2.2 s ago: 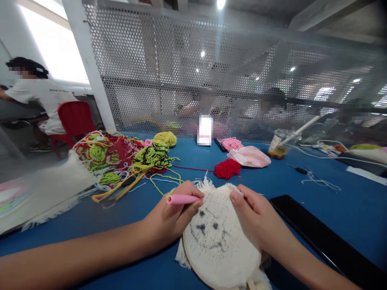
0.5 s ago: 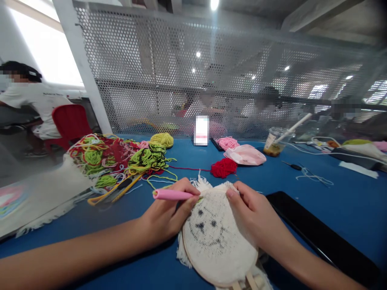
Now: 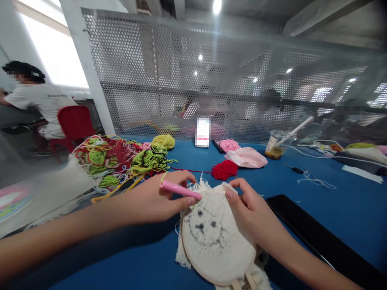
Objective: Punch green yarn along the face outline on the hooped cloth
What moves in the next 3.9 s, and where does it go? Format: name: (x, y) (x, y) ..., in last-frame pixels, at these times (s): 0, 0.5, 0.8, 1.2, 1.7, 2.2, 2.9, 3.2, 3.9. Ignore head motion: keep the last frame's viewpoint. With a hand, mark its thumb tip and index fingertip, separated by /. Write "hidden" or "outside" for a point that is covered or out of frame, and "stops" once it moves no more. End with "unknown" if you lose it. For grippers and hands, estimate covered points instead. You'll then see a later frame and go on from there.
pink punch needle: (181, 190) (185, 181) (191, 179) (190, 182) (175, 207) (175, 207) (199, 180) hidden hidden
green yarn strand: (164, 176) (172, 161) (156, 199) (168, 165) (157, 186) (152, 188) (152, 188) (149, 186) (144, 187)
left hand: (197, 199)/(200, 189) (184, 188)/(200, 188) (200, 170)/(209, 176) (198, 196)/(200, 195) (162, 167)/(154, 177) (171, 233)/(171, 240) (198, 193)/(201, 193) (195, 195)/(197, 191) unknown
right hand: (229, 191)/(227, 195) (228, 191)/(226, 194) (228, 192)/(226, 196) (228, 191)/(226, 196) (228, 191)/(226, 196) (228, 190)/(227, 193) (207, 173)/(204, 162) (174, 174)/(180, 181) (146, 170)/(158, 177)

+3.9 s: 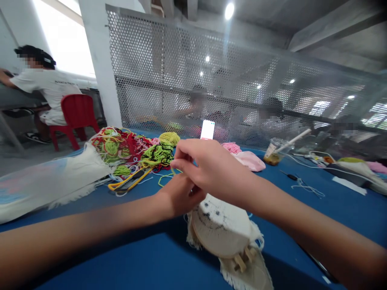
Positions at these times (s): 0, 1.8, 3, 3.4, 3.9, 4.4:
green yarn strand: (167, 175) (150, 224) (156, 193) stops
right hand: (174, 161)/(182, 167) (161, 147)/(170, 164) (231, 189)/(225, 189) (230, 189)/(225, 190) (232, 190)/(229, 195) (231, 190)/(229, 195)

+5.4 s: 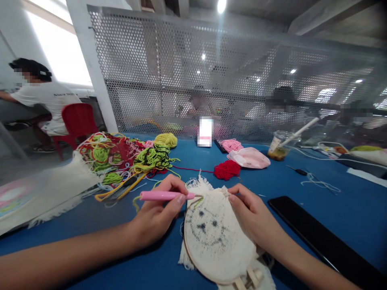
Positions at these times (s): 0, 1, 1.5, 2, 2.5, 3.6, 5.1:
pink punch needle: (167, 196) (176, 192) (168, 190) (173, 192) (189, 192) (177, 193) (177, 188)
left hand: (182, 193)/(183, 197) (192, 192)/(194, 196) (183, 188)/(186, 193) (190, 191)/(192, 196) (204, 197)/(206, 200) (192, 191)/(196, 196) (192, 189)/(197, 193)
right hand: (230, 195)/(227, 201) (232, 194)/(230, 194) (233, 195)/(232, 196) (234, 195)/(232, 197) (232, 197)/(231, 198) (233, 196)/(231, 198) (232, 199)/(231, 203)

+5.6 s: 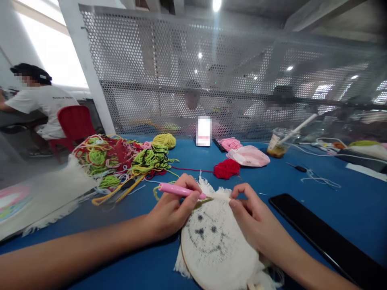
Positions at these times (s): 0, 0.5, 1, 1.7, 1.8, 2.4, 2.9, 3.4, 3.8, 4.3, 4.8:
pink punch needle: (181, 191) (187, 187) (186, 184) (186, 194) (186, 196) (184, 208) (177, 201) (171, 201) (173, 201) (185, 197) (169, 198)
embroidery hoop with white cloth: (220, 242) (217, 234) (228, 224) (225, 217) (224, 217) (222, 208) stops
left hand: (197, 192)/(200, 196) (201, 189)/(204, 193) (200, 187)/(201, 194) (198, 200)/(198, 207) (199, 203)/(200, 210) (198, 214)/(199, 218) (192, 203)/(195, 206) (185, 202)/(191, 203) (189, 202)/(193, 204) (198, 201)/(198, 205) (186, 199)/(188, 202)
right hand: (232, 199)/(232, 203) (235, 193)/(231, 191) (233, 187)/(220, 183) (233, 194)/(243, 202) (238, 199)/(244, 206) (235, 189)/(232, 183) (240, 180)/(234, 181) (242, 183)/(235, 182) (241, 182)/(236, 183) (242, 181)/(237, 183) (239, 180)/(235, 184)

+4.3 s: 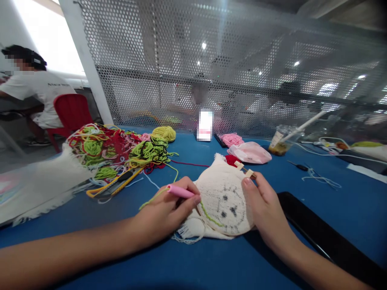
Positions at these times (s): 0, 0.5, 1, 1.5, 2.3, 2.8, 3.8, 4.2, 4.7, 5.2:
pink punch needle: (183, 193) (167, 193) (173, 192) (169, 191) (171, 195) (169, 196) (184, 202) (169, 196) (186, 207) (176, 196)
left hand: (197, 197)/(197, 200) (184, 194)/(187, 198) (188, 199)/(193, 203) (189, 198)/(192, 203) (191, 202)/(196, 204) (190, 201)/(194, 204) (200, 208)/(207, 208) (189, 200)/(195, 203) (201, 212)/(210, 210) (195, 203)/(202, 206)
right hand: (245, 178)/(239, 179) (241, 177)/(236, 180) (238, 175)/(230, 176) (237, 174)/(228, 174) (237, 174)/(230, 177) (237, 175)/(233, 181) stops

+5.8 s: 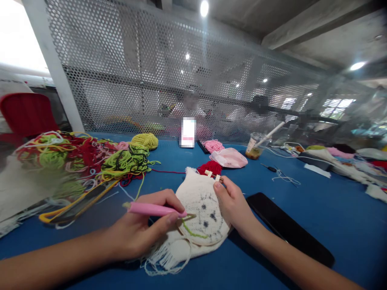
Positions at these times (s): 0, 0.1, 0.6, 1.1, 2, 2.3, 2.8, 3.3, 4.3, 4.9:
pink punch needle: (156, 210) (159, 211) (170, 222) (165, 205) (164, 200) (164, 194) (155, 190) (149, 190) (168, 206) (153, 193)
embroidery hoop with white cloth: (202, 210) (202, 210) (200, 211) (191, 201) (190, 195) (191, 194) (191, 195) stops
left hand: (177, 215)/(184, 216) (179, 217)/(186, 218) (186, 229)/(196, 224) (181, 211)/(186, 213) (184, 204)/(178, 211) (183, 199)/(181, 204) (172, 192)/(172, 198) (165, 190)/(165, 195) (184, 207)/(189, 207) (168, 194)/(173, 197)
right hand: (216, 182)/(211, 188) (216, 182)/(211, 188) (217, 182)/(212, 186) (207, 176)/(205, 183) (206, 175)/(205, 181) (206, 174)/(204, 180) (207, 174)/(204, 179) (207, 175)/(202, 179) (207, 174)/(204, 180) (208, 175)/(206, 182)

